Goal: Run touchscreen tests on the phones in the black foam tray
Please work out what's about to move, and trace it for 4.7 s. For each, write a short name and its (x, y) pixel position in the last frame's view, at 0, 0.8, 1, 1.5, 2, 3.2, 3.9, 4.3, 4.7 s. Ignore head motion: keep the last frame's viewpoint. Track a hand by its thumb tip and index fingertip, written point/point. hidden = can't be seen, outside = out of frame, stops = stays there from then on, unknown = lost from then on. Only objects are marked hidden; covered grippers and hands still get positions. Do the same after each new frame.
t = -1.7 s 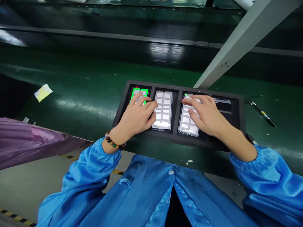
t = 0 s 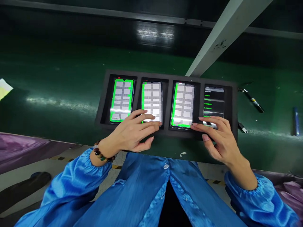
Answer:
left hand: (151, 136)/(159, 131) (134, 134)/(142, 129) (143, 136)/(151, 132) (146, 125)/(158, 116) (149, 110)/(159, 100) (145, 94)/(152, 87) (153, 94)/(158, 87) (150, 104)/(155, 96) (148, 117)/(154, 109)
right hand: (202, 136)/(192, 125) (203, 136)/(192, 125) (201, 134)/(190, 125) (202, 123)/(192, 113) (204, 105)/(194, 94) (196, 95)/(185, 85) (194, 97)/(183, 86) (193, 106)/(181, 94) (192, 119)/(180, 107)

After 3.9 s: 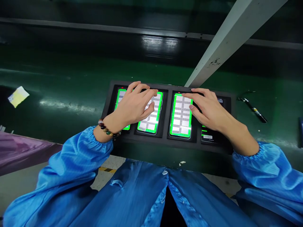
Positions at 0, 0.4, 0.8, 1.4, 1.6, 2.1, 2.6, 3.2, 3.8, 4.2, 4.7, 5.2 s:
left hand: (153, 103)/(159, 96) (150, 113)/(155, 105) (147, 126)/(154, 117) (141, 143)/(146, 140) (139, 136)/(144, 131) (149, 136)/(155, 131) (141, 127)/(147, 120) (142, 125)/(146, 117) (146, 120)/(150, 112) (156, 121)/(161, 114) (148, 111)/(150, 105) (139, 103)/(141, 97)
right hand: (193, 107)/(182, 96) (191, 116)/(180, 103) (191, 129)/(179, 116) (190, 147)/(179, 137) (186, 142)/(175, 132) (201, 140)/(191, 129) (185, 131)/(175, 119) (184, 126)/(174, 114) (189, 119)/(180, 109) (199, 118)/(188, 109) (184, 110)/(174, 101) (211, 113)/(202, 100)

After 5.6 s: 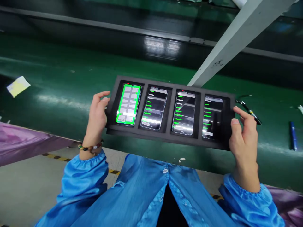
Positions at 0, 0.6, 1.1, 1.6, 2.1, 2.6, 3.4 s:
black foam tray: (169, 112) (171, 118) (167, 117) (168, 116) (168, 116) (169, 116) (171, 115)
left hand: (108, 98)/(111, 94) (118, 98)/(120, 87) (119, 100)/(121, 87) stops
right hand: (234, 121)/(235, 107) (139, 112)/(130, 104) (142, 124)/(130, 118) (142, 139)/(124, 134) (142, 132)/(127, 125) (144, 126)/(128, 119) (142, 117)/(133, 114)

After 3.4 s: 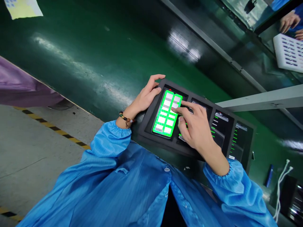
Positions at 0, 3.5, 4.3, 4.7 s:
black foam tray: (205, 127) (205, 120) stops
left hand: (162, 89)/(165, 78) (164, 88)/(161, 85) (187, 115)/(191, 109) (186, 115)/(192, 106)
right hand: (181, 118)/(170, 111) (255, 160)/(243, 146) (245, 150)/(240, 137) (244, 150)/(242, 136)

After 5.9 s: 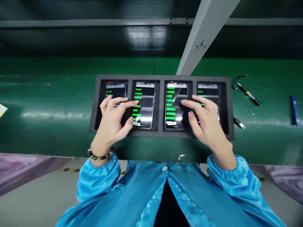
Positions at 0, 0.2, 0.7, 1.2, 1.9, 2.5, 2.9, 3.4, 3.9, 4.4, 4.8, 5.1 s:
left hand: (134, 117)/(138, 105) (134, 119)/(137, 106) (133, 118)/(138, 105) (131, 121)/(136, 109) (122, 118)/(123, 107) (101, 119)/(110, 109) (100, 118)/(109, 107) (100, 114)/(105, 103) (105, 107)/(108, 95) stops
right hand: (190, 115)/(181, 103) (191, 114)/(181, 102) (190, 114)/(181, 102) (189, 116)/(177, 108) (222, 120)/(209, 111) (210, 118)/(201, 109) (211, 118)/(202, 109) (219, 113)/(210, 104) (220, 104)/(220, 91) (224, 102)/(221, 97) (228, 103)/(225, 98) (222, 105)/(221, 96)

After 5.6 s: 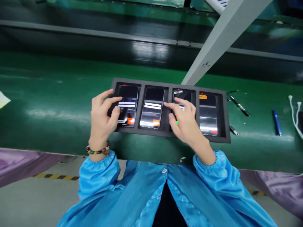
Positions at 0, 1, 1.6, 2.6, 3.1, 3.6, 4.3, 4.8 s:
smartphone: (208, 113) (208, 113) (208, 113) (208, 114) (208, 115) (215, 113) (209, 114) (209, 114)
left hand: (119, 106)/(122, 99) (118, 106)/(122, 99) (119, 104)/(123, 96) (126, 84)/(126, 86) (127, 85)/(126, 86) stops
right hand: (172, 115)/(164, 105) (223, 111)/(218, 103) (225, 119)/(217, 112) unknown

